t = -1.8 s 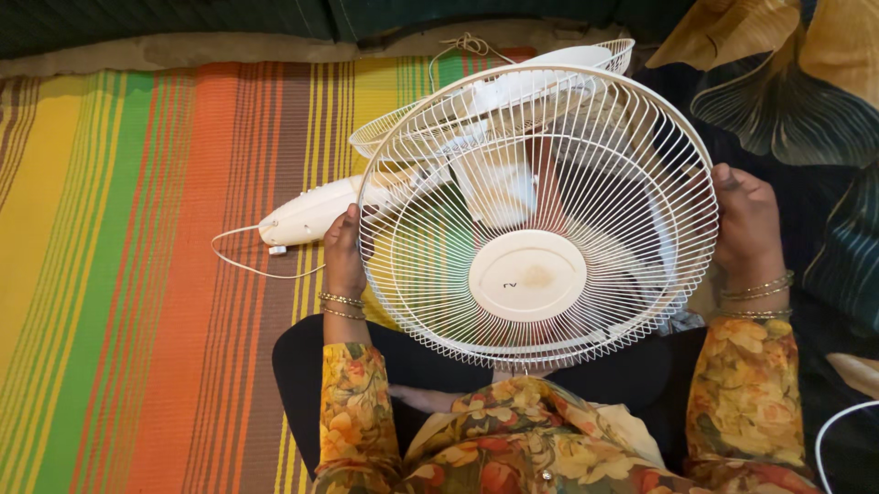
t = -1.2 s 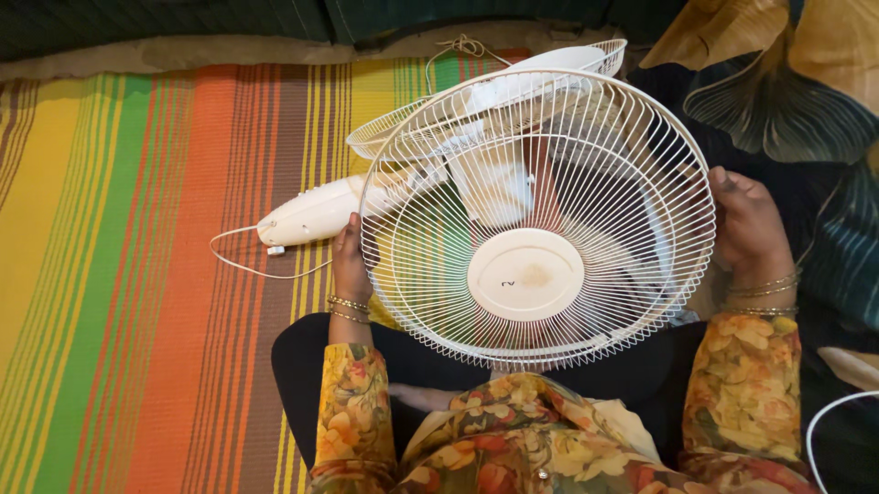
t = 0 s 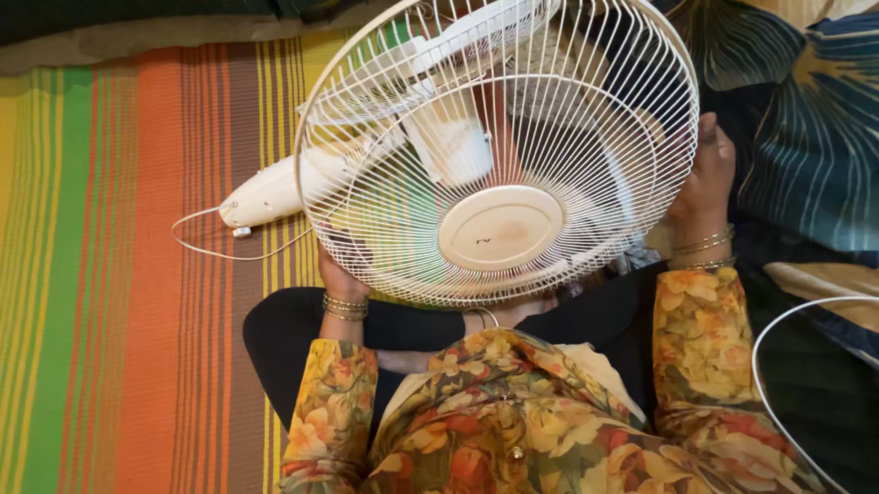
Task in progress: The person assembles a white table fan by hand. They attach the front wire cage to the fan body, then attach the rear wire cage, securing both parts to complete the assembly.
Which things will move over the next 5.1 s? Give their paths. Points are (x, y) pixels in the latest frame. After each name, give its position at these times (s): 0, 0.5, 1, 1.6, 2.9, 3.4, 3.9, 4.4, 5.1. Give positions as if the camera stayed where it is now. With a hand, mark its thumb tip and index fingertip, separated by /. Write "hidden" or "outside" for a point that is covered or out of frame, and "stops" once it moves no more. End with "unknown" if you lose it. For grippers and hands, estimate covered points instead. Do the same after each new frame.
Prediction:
white round wire fan cage with rim: (500, 174) (486, 165) (524, 136) (538, 130) (500, 108) (491, 109) (505, 105) (519, 98) (507, 132)
left hand: (320, 224)/(343, 204) (319, 225)/(336, 205) (378, 237)/(398, 218) (461, 271)/(454, 275) (476, 262)/(465, 253) (454, 256)/(445, 242) (400, 234)/(400, 223) (381, 216)/(382, 214) (356, 221)/(354, 207)
right hand: (714, 117)/(674, 137) (688, 110)/(650, 121) (712, 103)/(678, 106) (721, 104)/(689, 113) (691, 97)/(653, 96) (675, 110)/(646, 110) (674, 117)/(646, 110) (675, 120)/(653, 114) (688, 109)/(641, 108)

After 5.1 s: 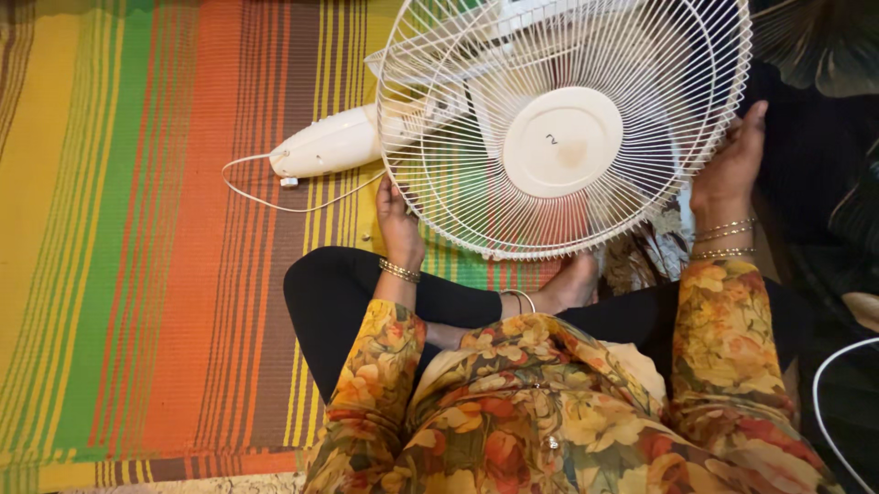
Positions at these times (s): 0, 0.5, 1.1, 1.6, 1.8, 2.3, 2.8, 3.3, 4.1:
white round wire fan cage with rim: (564, 113) (587, 127) (573, 131) (573, 141) (581, 153) (579, 163) (580, 156) (571, 157) (539, 167)
left hand: (395, 188)/(395, 174) (363, 140)/(396, 130) (371, 148)/(367, 155) (351, 158)/(376, 144) (352, 168)/(379, 149) (362, 172)/(395, 161) (364, 175)/(392, 155) (369, 124)/(391, 134) (396, 80)/(390, 111)
right hand: (769, 108)/(715, 102) (782, 115)/(739, 89) (773, 118)/(736, 93) (798, 118)/(749, 91) (848, 93)/(798, 101) outside unknown

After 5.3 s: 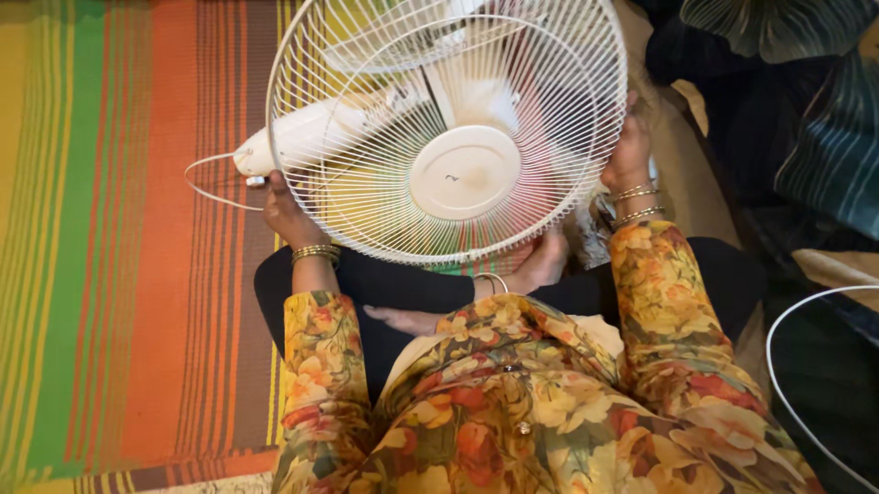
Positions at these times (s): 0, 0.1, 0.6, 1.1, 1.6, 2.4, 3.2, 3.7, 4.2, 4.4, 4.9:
white round wire fan cage with rim: (455, 130) (463, 133) (525, 119) (542, 117) (572, 131) (528, 263) (505, 171) (464, 100) (481, 107) (485, 109) (481, 117)
left hand: (270, 177)/(295, 166) (267, 183)/(297, 169) (321, 187)/(338, 165) (368, 194)/(380, 177) (348, 172)/(368, 193) (365, 198)/(380, 200) (278, 78)/(268, 35) (319, 46)/(311, 34) (338, 52)/(331, 18) (339, 56)/(329, 24) (332, 63)/(319, 32)
right hand: (626, 107)/(609, 97) (626, 109)/(603, 102) (691, 103)/(653, 82) (702, 108)/(664, 83) (687, 113)/(666, 88) (629, 147)/(612, 147) (709, 39)/(719, 21) (624, 57)/(631, 31) (628, 64)/(622, 52) (650, 36)/(647, 14) (649, 19)/outside

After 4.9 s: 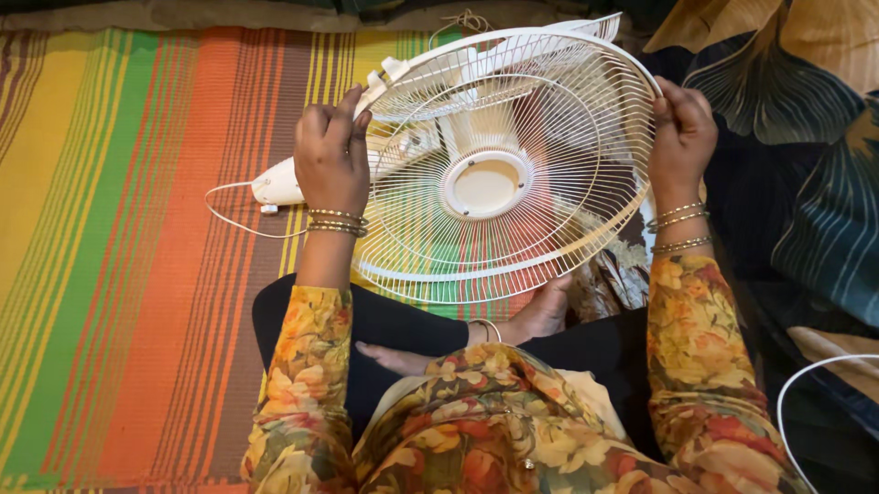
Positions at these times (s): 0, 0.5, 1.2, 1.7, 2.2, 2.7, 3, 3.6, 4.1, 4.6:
white round wire fan cage with rim: (497, 173) (499, 171) (495, 171) (490, 165) (493, 147) (481, 138) (489, 141) (499, 143) (500, 148) (501, 157)
left hand: (366, 116)/(358, 89) (367, 121)/(359, 93) (333, 181)/(320, 151) (344, 218)/(349, 222) (337, 219)/(348, 212) (331, 220)/(344, 209) (339, 221)/(350, 211) (349, 222)/(357, 213) stops
right hand: (655, 100)/(659, 84) (658, 103)/(662, 89) (657, 144)/(659, 140) (610, 203)/(613, 210) (676, 156)/(658, 137) (643, 154)/(626, 170) (655, 150)/(644, 161) (688, 151)/(670, 156) (684, 149)/(664, 147) (683, 148)/(663, 152)

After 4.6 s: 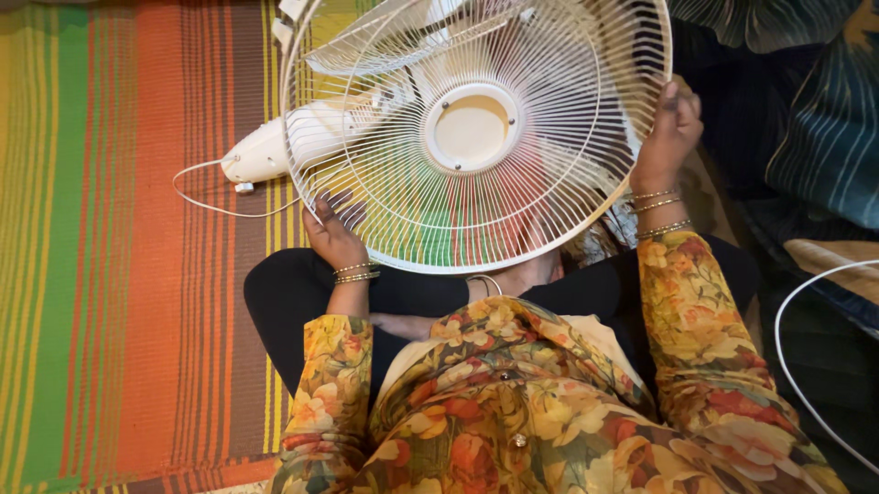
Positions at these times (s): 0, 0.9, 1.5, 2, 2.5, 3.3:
white round wire fan cage with rim: (474, 118) (492, 130) (497, 146) (513, 148) stops
left hand: (319, 205)/(325, 194) (320, 205)/(323, 199) (332, 206)/(339, 196) (333, 205)/(345, 194) (315, 147)/(313, 158) (319, 152)/(305, 175)
right hand: (671, 85)/(650, 91) (695, 65)/(698, 57) outside outside (600, 5)/outside (607, 11)/outside

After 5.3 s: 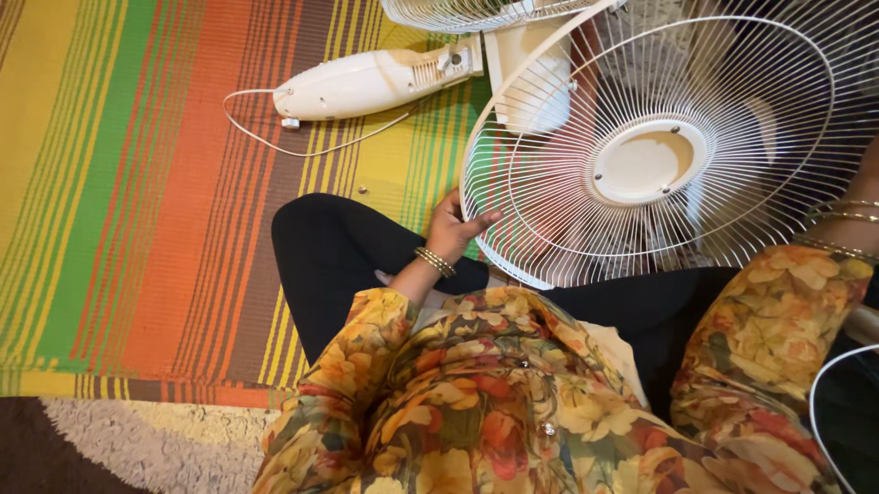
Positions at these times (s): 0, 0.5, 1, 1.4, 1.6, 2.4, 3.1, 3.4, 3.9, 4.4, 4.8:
white round wire fan cage with rim: (659, 151) (641, 120) (633, 99) (650, 102) (640, 103) (574, 56) (532, 29) (531, 32) (638, 27) (688, 41) (684, 73)
white table fan body with rear cage: (474, 60) (474, 60) (474, 60) (474, 60) (474, 60) (474, 60) (474, 60) (474, 60) (474, 60) (487, 47) outside
left hand: (493, 214)/(484, 202) (450, 165)/(445, 159) (441, 139)/(439, 156) (469, 177)/(471, 191) (467, 166)/(465, 184) (386, 131)/(394, 151) (391, 142)/(408, 160) (402, 152)/(414, 176) (413, 153)/(464, 139) (499, 57)/(527, 77) outside/(480, 33)

